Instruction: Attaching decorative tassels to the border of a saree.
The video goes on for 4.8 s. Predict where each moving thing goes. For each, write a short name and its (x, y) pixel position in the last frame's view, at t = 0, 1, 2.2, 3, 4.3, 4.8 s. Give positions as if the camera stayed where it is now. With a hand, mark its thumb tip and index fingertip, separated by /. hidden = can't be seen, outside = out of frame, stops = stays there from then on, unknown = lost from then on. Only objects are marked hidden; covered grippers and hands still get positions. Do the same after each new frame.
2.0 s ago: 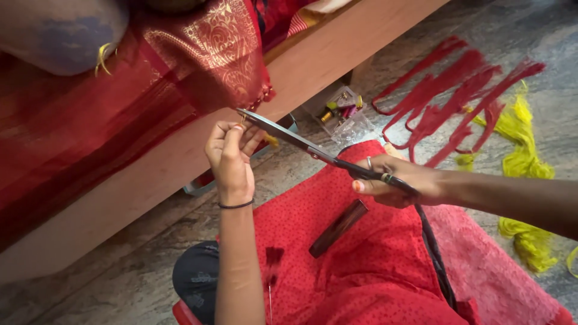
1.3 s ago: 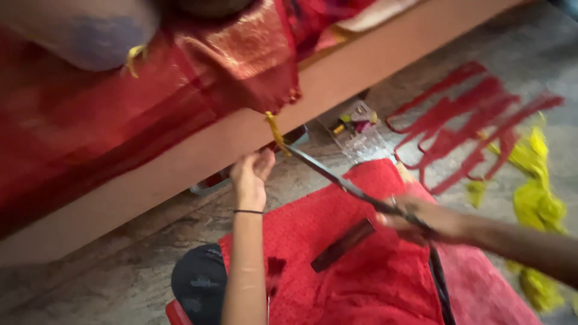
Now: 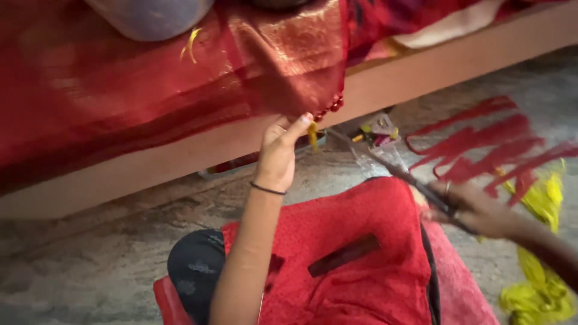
large black-handled scissors: (397, 172) (398, 137) (412, 138) (387, 132) (392, 131) (389, 141)
short yellow thread bundle on a needle: (312, 136) (308, 166) (306, 152) (305, 163) (307, 152) (307, 166)
left hand: (306, 119)/(311, 117) (302, 139)/(315, 137) (303, 127)/(312, 131) (302, 137)/(315, 142) (302, 126)/(312, 130) (302, 133)/(312, 137)
right hand: (424, 220)/(430, 207) (434, 183)/(448, 157) (448, 187)/(451, 161) (425, 173)/(434, 154) (429, 165)/(433, 148) (419, 187)/(439, 167)

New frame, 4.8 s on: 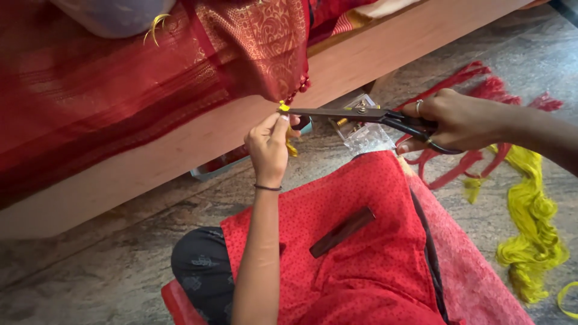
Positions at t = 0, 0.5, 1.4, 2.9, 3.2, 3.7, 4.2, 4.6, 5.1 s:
large black-handled scissors: (368, 115) (370, 114) (365, 293) (365, 293) (365, 293) (365, 293) (365, 293) (383, 290) (396, 135)
short yellow thread bundle on a needle: (290, 144) (291, 148) (286, 170) (301, 217) stops
red saree with gold border: (239, 47) (236, 47) (248, 53) (248, 53) (238, 46) (228, 47) (231, 46) (257, 49) (257, 56)
left hand: (283, 114)/(294, 118) (282, 116)/(291, 116) (273, 144)/(282, 142) (260, 153)/(250, 145) (259, 117)/(259, 113) (264, 105)/(277, 107) (269, 124)/(264, 111) (287, 94)/(289, 84) (287, 103)/(290, 95)
right hand: (398, 153)/(416, 132) (399, 148)/(414, 134) (349, 262)/(336, 218) (305, 254)/(306, 251) (316, 129)/(318, 105) (334, 255)/(334, 251) (396, 285)/(394, 281) (425, 319)/(420, 298) (437, 169)/(444, 159)

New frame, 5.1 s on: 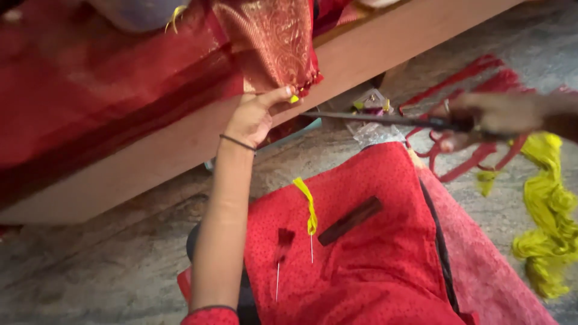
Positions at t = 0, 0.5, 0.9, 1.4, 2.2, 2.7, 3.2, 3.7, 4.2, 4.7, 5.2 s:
large black-handled scissors: (397, 120) (390, 106) (386, 107) (392, 111) (389, 114) (383, 108) (385, 110) (384, 108) (407, 137) (364, 276) (362, 268)
left hand: (287, 91)/(291, 83) (292, 94)/(291, 86) (290, 95)/(289, 86) (291, 93)/(291, 89) (292, 95)/(293, 88) (293, 94)/(292, 86) (292, 92)/(293, 86) (293, 93)/(294, 88) (285, 105)/(275, 95) (287, 97)/(296, 99) (290, 102)/(301, 102)
right hand: (437, 150)/(445, 141) (421, 134)/(424, 115) (414, 133)/(420, 120) (424, 141)/(420, 116) (420, 142)/(421, 127) (409, 139)/(423, 124) (416, 141)/(426, 124) (412, 139)/(420, 119) (423, 166)/(427, 151) (401, 298)/(399, 272) (314, 166)/(307, 152)

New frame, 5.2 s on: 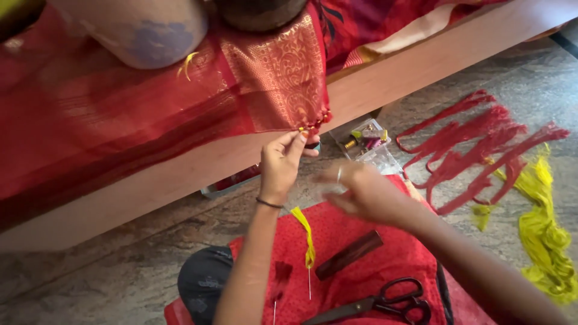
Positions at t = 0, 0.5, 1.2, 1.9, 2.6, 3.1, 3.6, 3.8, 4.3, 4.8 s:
large black-handled scissors: (370, 302) (370, 302) (370, 302) (370, 302) (382, 310) (382, 175) (375, 156) (375, 155) (376, 153) (382, 155)
red saree with gold border: (264, 83) (260, 80) (266, 76) (257, 76) (261, 74) (246, 66) (244, 66) (247, 65) (250, 63) (251, 62)
left hand: (303, 133)/(312, 133) (302, 140)/(312, 137) (335, 126)/(336, 123) (298, 135)/(290, 135) (301, 121)/(305, 121) (299, 106)/(303, 102) (293, 102)/(298, 98) stops
right hand: (325, 197)/(319, 182) (312, 127)/(308, 137) (319, 137)/(310, 132) (320, 162)/(320, 162) (408, 320)/(396, 303) (381, 225)/(400, 217) (363, 205)/(384, 189) (364, 203)/(384, 189) (365, 198)/(384, 185) (369, 199)/(388, 190)

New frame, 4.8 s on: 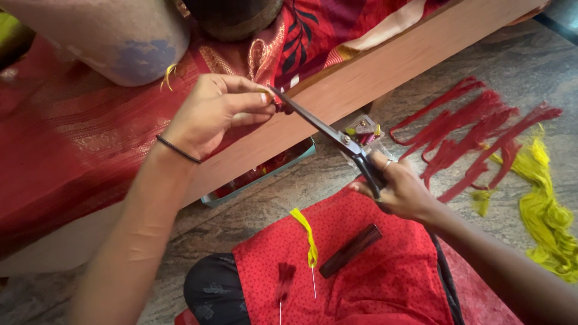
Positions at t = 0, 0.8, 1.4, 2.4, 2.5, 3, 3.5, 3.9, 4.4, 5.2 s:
large black-handled scissors: (350, 144) (347, 143) (352, 145) (372, 307) stops
red saree with gold border: (213, 63) (220, 67) (223, 65) (233, 89) (234, 87) (243, 91) (240, 92) (239, 88) (240, 93) (233, 85)
left hand: (263, 96)/(267, 96) (265, 104)/(271, 103) (270, 112)/(276, 107) (277, 129)/(287, 129) (281, 132)/(292, 133) (293, 138)/(297, 135) (303, 149)/(312, 144) (269, 129)/(282, 121) (286, 131)/(295, 127) (293, 126)/(298, 121)
right hand: (352, 189)/(371, 178) (352, 189)/(367, 173) (355, 187)/(371, 176) (318, 114)/(310, 113) (310, 95)/(301, 101) (316, 101)/(331, 108) (318, 97)/(313, 104) (316, 96)/(312, 102) (314, 97)/(311, 104) (304, 115)/(300, 89)

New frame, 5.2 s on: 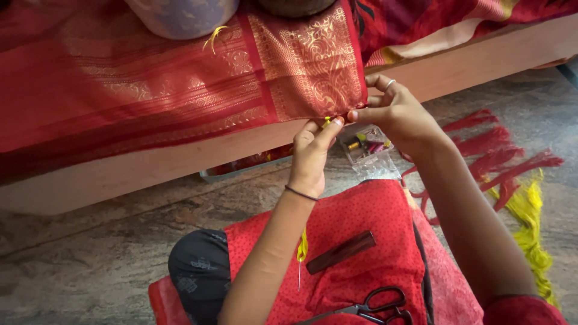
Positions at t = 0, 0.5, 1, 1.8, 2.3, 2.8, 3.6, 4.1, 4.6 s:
short yellow thread bundle on a needle: (303, 244) (303, 244) (303, 244) (303, 244) (339, 219) (377, 215) (423, 211) (422, 219) (418, 217)
dark brown comb: (340, 253) (340, 253) (340, 253) (340, 253) (340, 253) (363, 271) (431, 202) (427, 210) (430, 181)
left hand: (337, 121)/(341, 117) (290, 116)/(333, 107) (309, 125)/(315, 123) (306, 147)/(310, 147) (330, 210)/(334, 205) (393, 161)/(400, 160) (389, 234)/(393, 236) (379, 240)/(382, 244) (378, 245)/(382, 248)
right hand: (354, 112)/(353, 86) (355, 194)/(346, 184) (309, 284)/(310, 282) (309, 281)/(311, 279) (344, 202)/(341, 199) (387, 254)/(381, 249) (430, 212)/(426, 205) (427, 216)/(420, 209) (437, 200)/(436, 199)

